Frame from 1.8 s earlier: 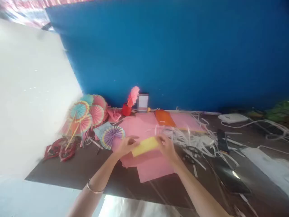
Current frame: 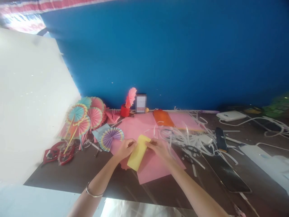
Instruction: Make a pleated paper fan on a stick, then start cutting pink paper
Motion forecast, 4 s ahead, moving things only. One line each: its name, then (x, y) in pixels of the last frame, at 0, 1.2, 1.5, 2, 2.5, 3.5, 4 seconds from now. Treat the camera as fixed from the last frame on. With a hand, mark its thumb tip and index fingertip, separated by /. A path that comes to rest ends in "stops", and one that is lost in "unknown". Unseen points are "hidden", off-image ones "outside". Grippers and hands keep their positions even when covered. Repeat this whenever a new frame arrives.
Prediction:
folded yellow paper: (139, 153) (138, 153) (138, 152) (138, 150) (138, 149) (138, 142) (136, 139)
left hand: (137, 143)/(137, 147) (137, 143)/(137, 148) (136, 142)/(136, 148) (135, 142)/(136, 145) (134, 141)/(134, 145) (133, 137)/(134, 141) (130, 135)/(132, 139)
right hand: (145, 143)/(146, 145) (149, 139)/(149, 145) (147, 141)/(146, 145) (143, 144)/(143, 149) (142, 146)/(142, 150) (144, 145)/(146, 150) (145, 144)/(145, 148)

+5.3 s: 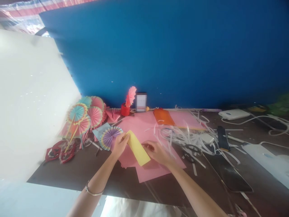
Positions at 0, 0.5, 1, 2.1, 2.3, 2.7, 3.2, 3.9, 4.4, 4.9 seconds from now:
folded yellow paper: (138, 149) (137, 159) (142, 144) (143, 137) (143, 137) (141, 134) (141, 135) (142, 136) stops
left hand: (129, 134)/(127, 140) (137, 140)/(136, 134) (138, 145)/(134, 142) (134, 139)/(135, 137) (133, 139)/(134, 137) (131, 137)/(133, 137) (132, 138)/(133, 137) (134, 140)/(132, 138) (133, 139)/(128, 143) (131, 137)/(125, 139)
right hand: (143, 146)/(141, 146) (144, 149)/(139, 151) (152, 141)/(148, 139) (151, 140)/(152, 137) (152, 140)/(151, 138) (151, 138)/(150, 137) (152, 137)/(151, 135) (155, 136)/(157, 140) (154, 134)/(152, 136) (153, 137)/(154, 143)

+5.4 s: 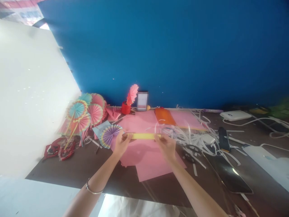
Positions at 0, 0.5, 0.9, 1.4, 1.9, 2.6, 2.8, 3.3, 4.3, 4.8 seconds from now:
folded yellow paper: (143, 136) (143, 136) (143, 139) (145, 140) stops
left hand: (132, 133)/(129, 130) (132, 134)/(132, 133) (137, 139)/(136, 136) (137, 141)/(139, 144) (136, 144)/(136, 149) (140, 144)/(140, 148) stops
right hand: (155, 135)/(156, 140) (156, 135)/(155, 134) (154, 136)/(154, 137) (155, 135)/(156, 135) (156, 134)/(156, 134) (149, 138)/(150, 139) (150, 137)/(150, 138) (153, 135)/(154, 140) (148, 137)/(149, 140) (146, 139)/(148, 143)

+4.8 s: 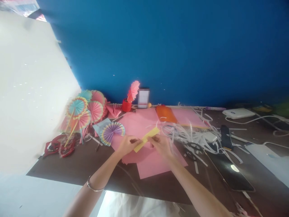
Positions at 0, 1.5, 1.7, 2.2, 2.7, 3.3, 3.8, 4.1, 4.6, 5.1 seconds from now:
folded yellow paper: (146, 139) (136, 137) (135, 136) (135, 137) (142, 132) stops
left hand: (142, 141)/(140, 145) (139, 136)/(140, 138) (137, 134)/(139, 136) (129, 128)/(132, 128) (131, 131)/(131, 130) (133, 131)/(132, 133) (132, 131)/(133, 130) (133, 132)/(134, 132) stops
right hand: (148, 136)/(149, 141) (143, 142)/(144, 148) (144, 142)/(143, 146) (147, 141)/(145, 146) (153, 134)/(152, 135) (155, 135)/(153, 135) (154, 135)/(153, 136) (156, 133)/(153, 129) (155, 135)/(154, 134) (156, 134)/(154, 134)

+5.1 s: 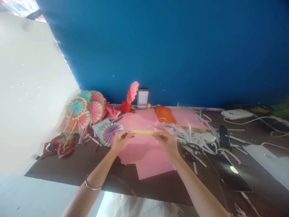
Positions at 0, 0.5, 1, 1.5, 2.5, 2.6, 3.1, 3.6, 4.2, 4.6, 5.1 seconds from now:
folded yellow paper: (142, 132) (142, 133) (142, 135) (144, 136) (144, 137) (144, 137) (144, 141) (145, 141) (141, 146) (144, 145) (143, 148)
left hand: (132, 133)/(135, 133) (134, 135)/(133, 135) (134, 134)/(128, 134) (139, 139)/(139, 140) (138, 137)/(132, 137) (139, 138)/(133, 137) (143, 143)/(142, 145) (142, 144)/(143, 146) (144, 146)/(143, 149) (144, 146)/(144, 147) (145, 148)/(144, 150)
right hand: (155, 134)/(153, 135) (153, 134)/(152, 134) (153, 134)/(153, 135) (152, 137)/(154, 137) (152, 135)/(154, 137) (152, 135)/(154, 137) (150, 137)/(152, 136) (152, 134)/(149, 135) (153, 133)/(150, 133) (147, 137)/(148, 143) (152, 133)/(150, 140)

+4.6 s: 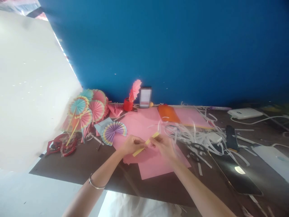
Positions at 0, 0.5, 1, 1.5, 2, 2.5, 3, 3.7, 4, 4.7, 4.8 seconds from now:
folded yellow paper: (146, 144) (145, 147) (146, 146) (147, 145) (152, 139) (151, 137) (152, 137) (150, 138) (149, 138) (147, 135) (147, 135)
left hand: (146, 145)/(146, 147) (147, 148)/(147, 149) (148, 151)/(146, 150) (148, 153)/(146, 149) (146, 148)/(144, 147) (146, 146)/(145, 146) (147, 145)/(147, 145) (146, 143)/(145, 143) (145, 143)/(144, 144) (139, 134)/(139, 134) (139, 135)/(139, 133)
right hand: (150, 136)/(151, 142) (155, 133)/(153, 139) (151, 135)/(153, 141) (153, 134)/(154, 139) (159, 132)/(159, 136) (148, 139)/(149, 139) (149, 137)/(151, 140) (155, 133)/(155, 135) (159, 131)/(159, 134) (156, 133)/(158, 131) (156, 134)/(157, 131)

